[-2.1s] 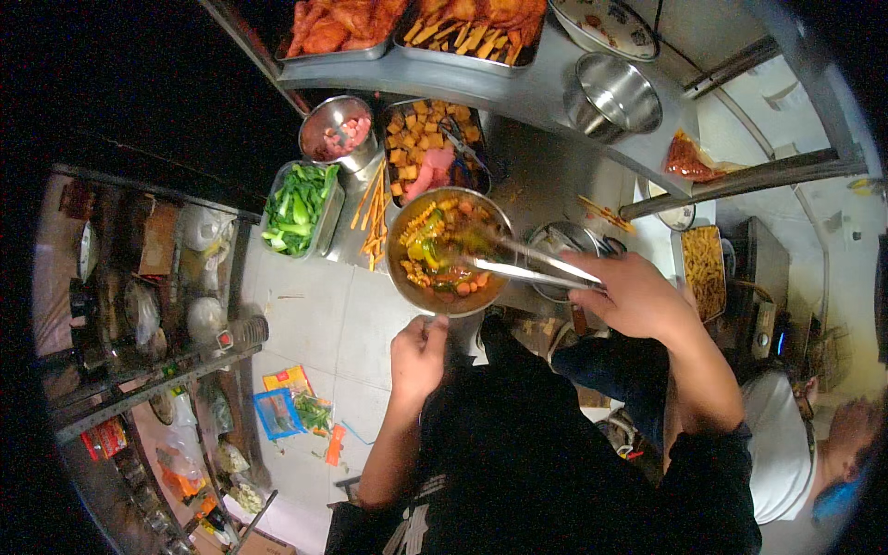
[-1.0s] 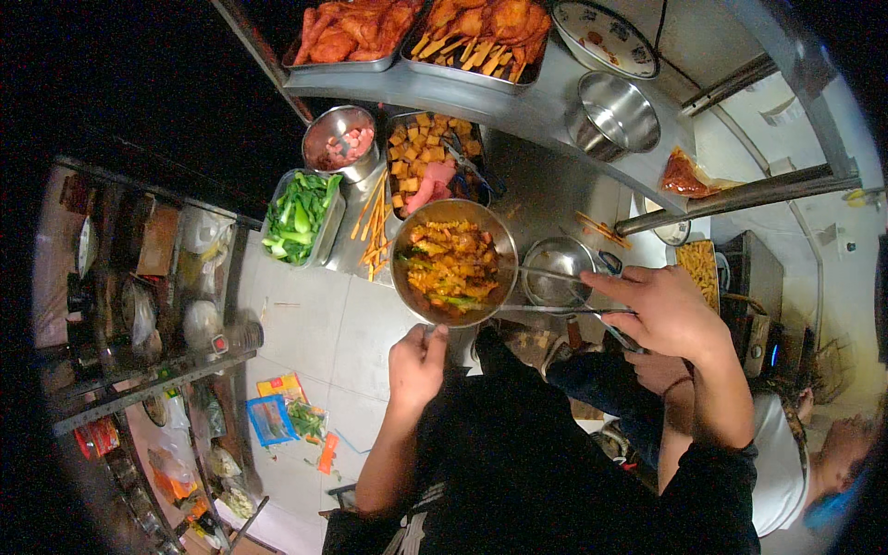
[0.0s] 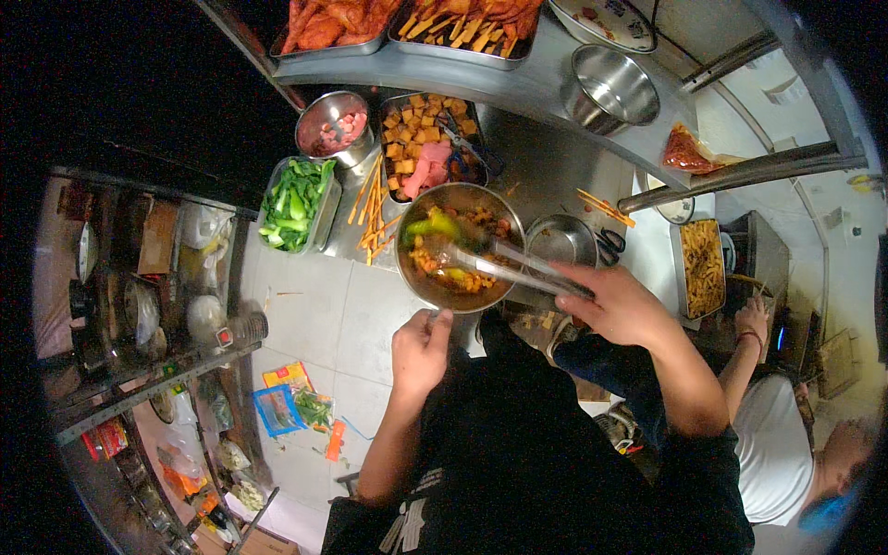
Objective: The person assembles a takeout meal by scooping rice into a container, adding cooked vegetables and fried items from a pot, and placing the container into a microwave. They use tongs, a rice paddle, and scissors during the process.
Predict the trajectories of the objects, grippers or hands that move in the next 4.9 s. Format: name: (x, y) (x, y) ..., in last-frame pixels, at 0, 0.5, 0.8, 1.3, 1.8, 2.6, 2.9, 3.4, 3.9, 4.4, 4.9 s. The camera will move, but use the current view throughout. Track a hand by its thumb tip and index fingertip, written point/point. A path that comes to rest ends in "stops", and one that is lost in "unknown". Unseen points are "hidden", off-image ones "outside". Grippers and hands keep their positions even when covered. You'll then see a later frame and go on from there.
steel saucepan of cooked vegetables: (459, 248) (455, 249) (452, 248) (454, 247) (427, 294) (477, 246) stops
metal tongs: (519, 268) (530, 268) (555, 264) (513, 274) (485, 310) (492, 279) (483, 278) (507, 288) stops
left hand: (445, 313)/(439, 333) (443, 314)/(437, 334) (438, 311)/(436, 334) (442, 310)/(437, 332) (415, 352)/(416, 368) (424, 308)/(426, 303) (384, 342)/(386, 339) (384, 363)/(388, 361) (348, 313)/(353, 318) (372, 305)/(377, 309) (374, 345)/(370, 339)
right hand: (571, 310)/(559, 268) (576, 307)/(568, 266) (590, 292)/(581, 242) (576, 307)/(563, 258) (527, 346)/(525, 304) (518, 320)/(532, 285) (508, 322)/(521, 274) (549, 312)/(550, 281) (498, 413)/(502, 420) (585, 398)/(584, 394) (529, 377)/(533, 370)

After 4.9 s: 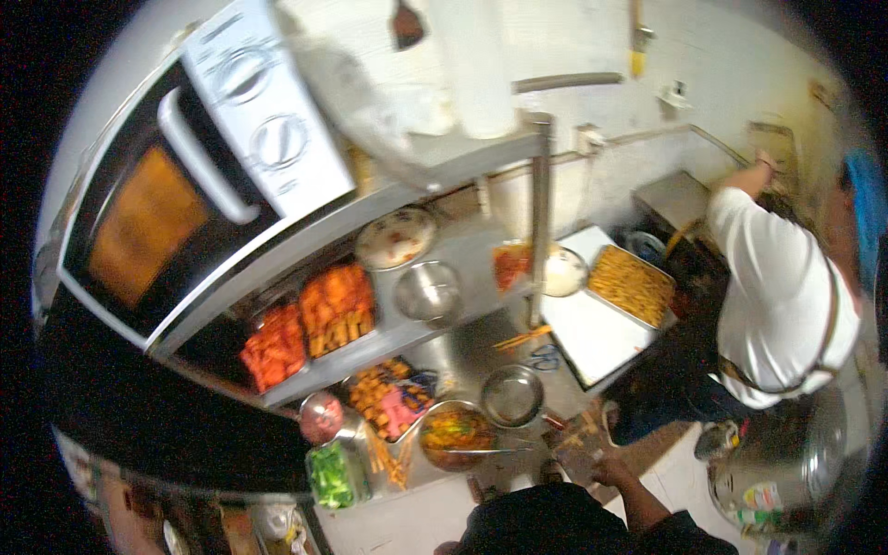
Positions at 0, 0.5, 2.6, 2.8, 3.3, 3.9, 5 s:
left hand: (460, 542)/(456, 540) (467, 490)/(470, 491) unknown
right hand: (595, 478)/(596, 471) (600, 494)/(598, 491) unknown

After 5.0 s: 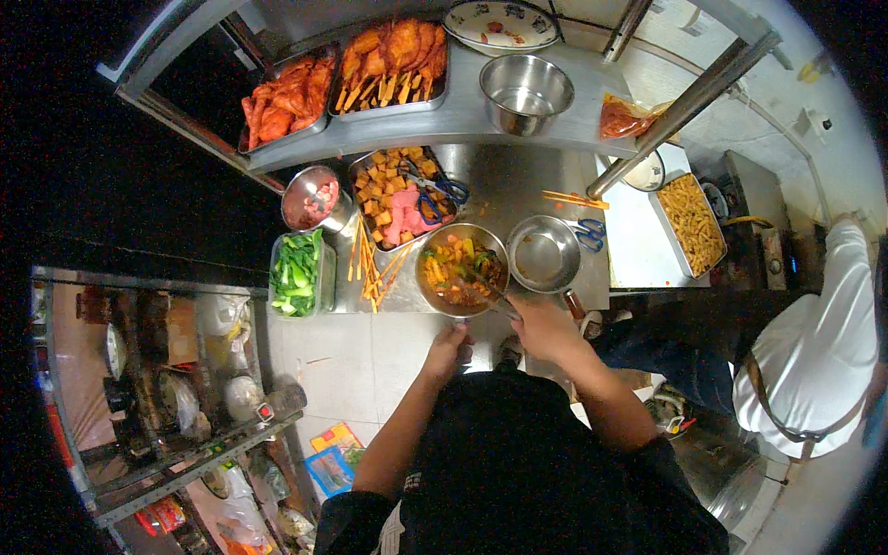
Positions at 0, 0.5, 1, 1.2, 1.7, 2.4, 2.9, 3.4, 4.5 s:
left hand: (463, 325)/(469, 329) (461, 325)/(469, 330) (405, 396)/(407, 405) (419, 419)/(416, 419) (417, 373)/(419, 372) (400, 341)/(401, 340) (378, 304)/(382, 300) (377, 351)/(384, 341) (491, 497)/(494, 497)
right hand: (519, 327)/(516, 297) (528, 324)/(524, 292) (509, 337)/(518, 294) (521, 352)/(527, 314) (552, 334)/(558, 331) (454, 359)/(454, 350) (420, 343)/(422, 334) (428, 346)/(432, 342) (726, 312)/(705, 292)

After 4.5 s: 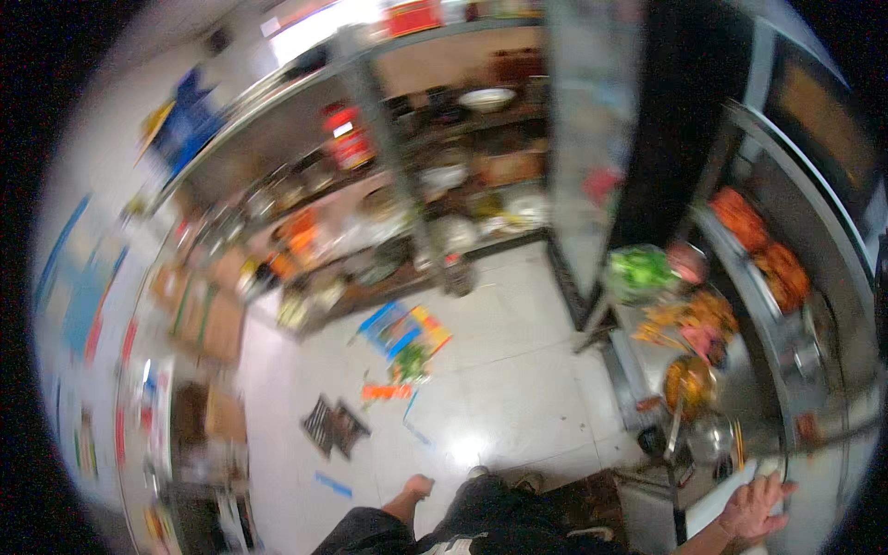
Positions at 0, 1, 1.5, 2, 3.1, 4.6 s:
left hand: (437, 483)/(436, 486) outside outside outside (195, 354)/(197, 355) (299, 156)/(301, 156)
right hand: (777, 507)/(786, 477) (385, 498)/(394, 500) (223, 450)/(226, 451) (224, 489)/(230, 481) (244, 380)/(246, 384) (293, 223)/(295, 225)

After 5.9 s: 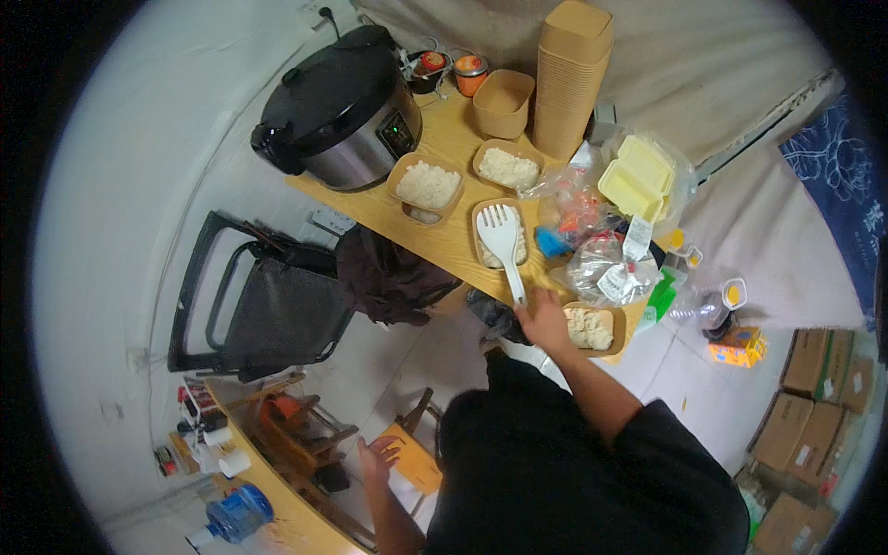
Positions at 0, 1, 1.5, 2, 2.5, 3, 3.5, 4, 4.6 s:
white slotted rice paddle: (505, 250) (557, 362) (543, 319) (504, 331) (476, 341) (484, 307) (465, 311) (462, 297) (520, 272)
brown paper container of rice: (499, 234) (489, 286) (452, 309) (453, 295) (461, 309) (462, 299) (462, 304) (455, 292) (448, 284)
left hand: (366, 433)/(382, 436) (449, 294)/(451, 292) (385, 273)/(437, 265) (370, 254)/(426, 241) (388, 264)/(443, 260) (384, 262)/(440, 253) (371, 267)/(428, 252) (373, 259)/(425, 247) (356, 251)/(414, 234)
right hand: (517, 310)/(532, 291) (508, 368)/(517, 361) (475, 366)/(494, 346) (524, 366)/(553, 377) (484, 352)/(510, 378) (503, 333)/(525, 348) (485, 339)/(511, 349) (486, 326)/(511, 342) (502, 308)/(529, 327)

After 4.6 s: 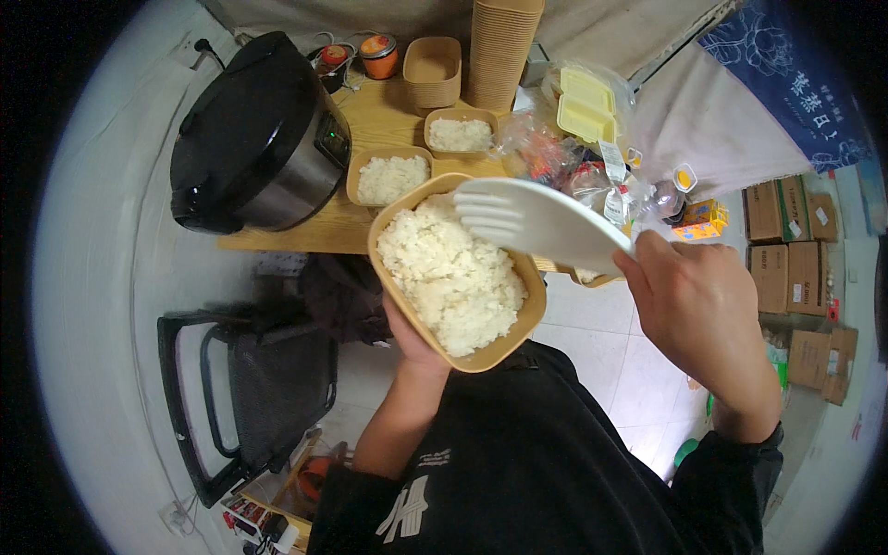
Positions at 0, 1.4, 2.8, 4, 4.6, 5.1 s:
white slotted rice paddle: (562, 230) (505, 243) (632, 270) (593, 274) (581, 274) (593, 260)
brown paper container of rice: (457, 272) (476, 285) (515, 289) (509, 282) (523, 271) (518, 277)
left hand: (376, 280)/(428, 234) (403, 279)/(456, 246) (489, 263)/(520, 259) (481, 255)/(510, 254) (495, 251)/(509, 243) (477, 262)/(507, 248)
right hand: (619, 270)/(643, 277) (577, 272)/(607, 274) (648, 286)/(651, 299) (604, 283)/(611, 302) (601, 285)/(610, 303) (620, 278)/(633, 291)

